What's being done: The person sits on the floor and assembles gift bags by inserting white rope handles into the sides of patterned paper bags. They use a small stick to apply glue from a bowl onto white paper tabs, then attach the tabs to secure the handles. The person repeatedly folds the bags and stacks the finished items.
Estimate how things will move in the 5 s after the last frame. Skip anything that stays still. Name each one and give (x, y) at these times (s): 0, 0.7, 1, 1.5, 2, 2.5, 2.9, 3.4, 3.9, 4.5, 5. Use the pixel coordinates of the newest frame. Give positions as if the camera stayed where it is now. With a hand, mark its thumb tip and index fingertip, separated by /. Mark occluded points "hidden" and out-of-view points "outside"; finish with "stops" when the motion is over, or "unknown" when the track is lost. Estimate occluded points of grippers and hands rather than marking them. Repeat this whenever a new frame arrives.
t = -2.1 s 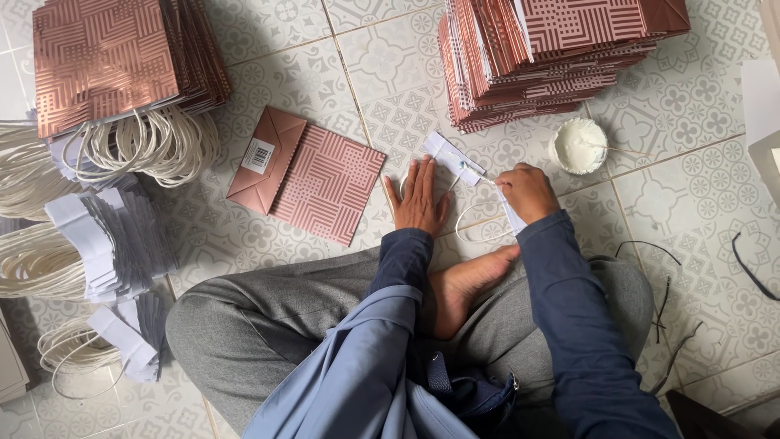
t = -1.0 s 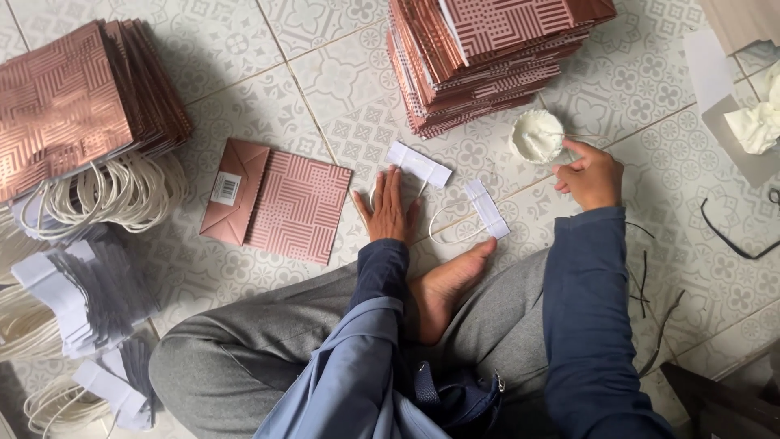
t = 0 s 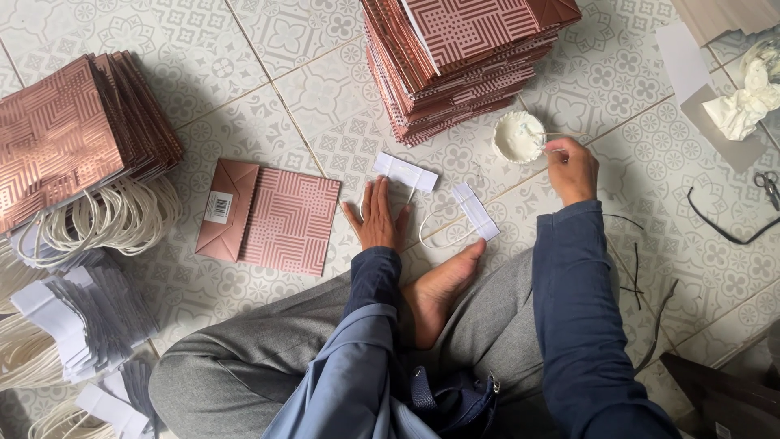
white rope handle with paper tab: (402, 182) (403, 195) (416, 188) (400, 207) (361, 230) (354, 218) (354, 218) (354, 223) (351, 228) stops
left hand: (409, 207)/(384, 180) (397, 221)/(352, 195) (354, 235)/(312, 213) (328, 242)/(311, 228) (311, 232)/(310, 230) (309, 233)/(309, 231) (305, 231)/(306, 230) (312, 231)/(312, 231) (319, 233)/(316, 232) (324, 236)/(318, 235) (324, 237)/(318, 235)
right hand: (557, 155)/(546, 149) (394, 201)/(392, 192) (396, 193)/(404, 187) (392, 203)/(389, 197) (349, 221)/(345, 214) (340, 198)/(338, 192) (341, 193)/(339, 188) (337, 204)/(338, 202) (341, 207)/(341, 208) stops

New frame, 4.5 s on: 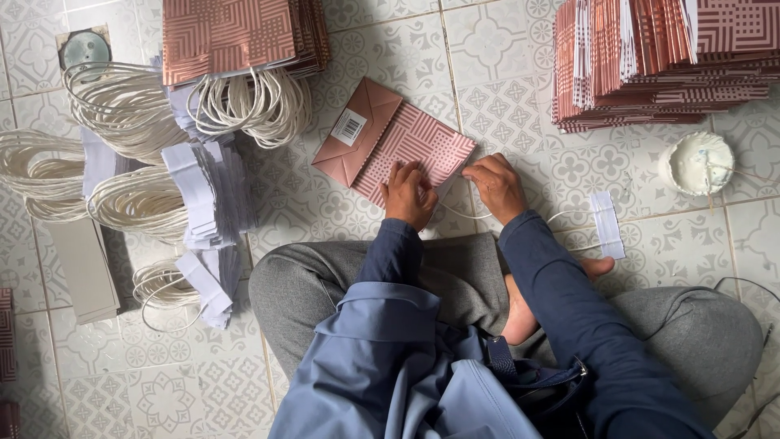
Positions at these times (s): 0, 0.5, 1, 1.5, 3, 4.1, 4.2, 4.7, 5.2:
copper patterned paper bag: (394, 145) (394, 145) (396, 145) (395, 141) (389, 148) (440, 137) (439, 139) (448, 133) (464, 127)
white rope handle with paper tab: (453, 198) (454, 197) (458, 198) (464, 198) (470, 192) (500, 198) (498, 201) (494, 193) (487, 175)
white rope handle with paper tab: (591, 227) (591, 227) (591, 227) (591, 227) (591, 227) (580, 216) (599, 195) (601, 184) (507, 199)
left hand: (432, 196)/(426, 192) (433, 197)/(428, 192) (445, 195)/(441, 172) (457, 172)/(461, 141) (447, 166)/(443, 140) (466, 211)/(471, 202) (468, 202)/(468, 195) (465, 195)/(469, 193) (471, 179)/(478, 150)
right hand: (464, 172)/(463, 174) (465, 172)/(463, 173) (465, 173)/(465, 174) (468, 175)/(464, 169) (471, 145)/(480, 99) (562, 207)/(564, 206) (583, 213)/(581, 195) (638, 189)/(635, 177) (534, 193)/(528, 187)

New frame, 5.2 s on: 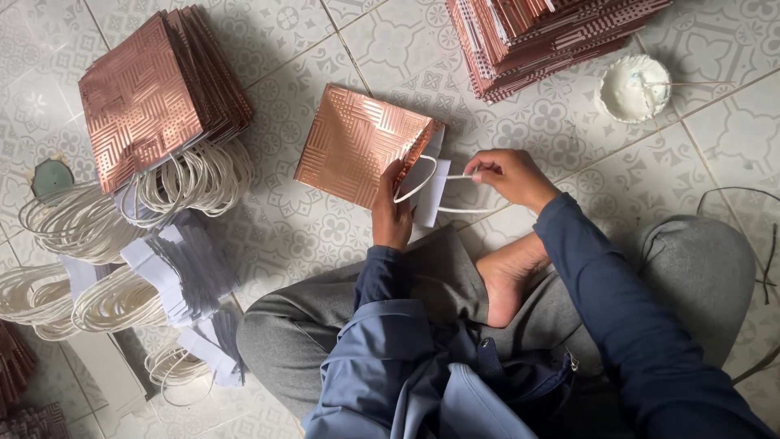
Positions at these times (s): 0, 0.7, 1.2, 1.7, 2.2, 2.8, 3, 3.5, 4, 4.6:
white rope handle with paper tab: (417, 178) (421, 177) (427, 179) (434, 180) (446, 183) (451, 183) (451, 182) (451, 183) (454, 183) (462, 178)
white rope handle with paper tab: (448, 193) (445, 181) (450, 187) (451, 191) (447, 198) (451, 196) (452, 197) (452, 198) (454, 197) (463, 184)
left hand: (404, 186)/(399, 158) (407, 184)/(400, 159) (413, 188)/(404, 164) (415, 191)/(406, 165) (422, 200)/(411, 170) (425, 155)/(423, 134) (423, 156)/(421, 135) (425, 158)/(423, 137) (434, 160)/(428, 131) (363, 168)/(347, 142)
right hand: (475, 177)/(468, 173) (458, 157)/(450, 156) (458, 164)/(451, 163) (459, 164)/(451, 163) (456, 165)/(447, 167) (458, 164)/(449, 162) (459, 165)/(449, 163) (458, 166)/(449, 163) (460, 159)/(448, 152) (377, 139)/(373, 102)

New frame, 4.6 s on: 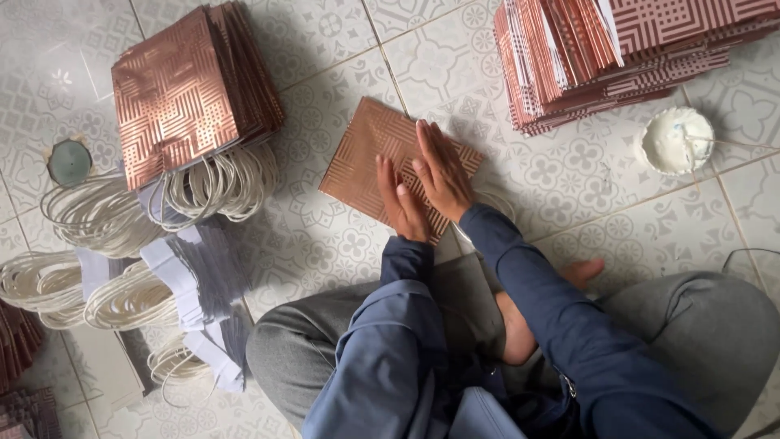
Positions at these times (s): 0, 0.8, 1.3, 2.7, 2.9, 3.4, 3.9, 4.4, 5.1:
copper patterned paper bag: (400, 168) (398, 161) (399, 173) (420, 191) (411, 174) (154, 84) (157, 93) (169, 94) (169, 94)
copper patterned paper bag: (689, 21) (689, 21) (689, 21) (689, 21) (689, 21) (689, 21) (689, 21) (689, 21) outside
white rope handle with paper tab: (490, 204) (490, 204) (490, 204) (508, 227) (501, 231) (217, 184) (191, 173) hidden hidden
white rope handle with paper tab: (490, 210) (490, 210) (490, 210) (508, 234) (501, 235) (224, 187) (199, 176) hidden hidden
left hand: (397, 189)/(384, 161) (436, 176)/(425, 148) (429, 182)/(418, 157) (410, 224)/(379, 219) (391, 207)/(359, 196) (149, 156)/(96, 128) (162, 169)/(155, 139) (176, 96)/(188, 100) (623, 24)/outside
right hand: (414, 162)/(415, 125) (403, 176)/(389, 144) (408, 185)/(398, 150) (481, 160)/(479, 122) (492, 161)/(485, 113) (241, 86)/(239, 24) (235, 122)/(215, 85) (308, 136)/(290, 91) outside

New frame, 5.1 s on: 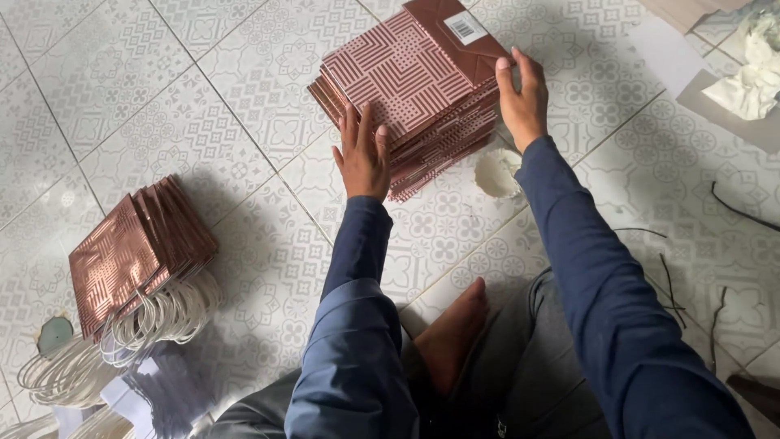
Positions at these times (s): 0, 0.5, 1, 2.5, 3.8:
copper patterned paper bag: (417, 67) (409, 48) (295, 196) (325, 268) (325, 268)
left hand: (383, 130)/(369, 105) (381, 127)/(366, 103) (252, 223)/(220, 205) outside outside
right hand: (504, 61)/(515, 46) (477, 31)/(500, 1) (321, 125)/(324, 124) outside outside

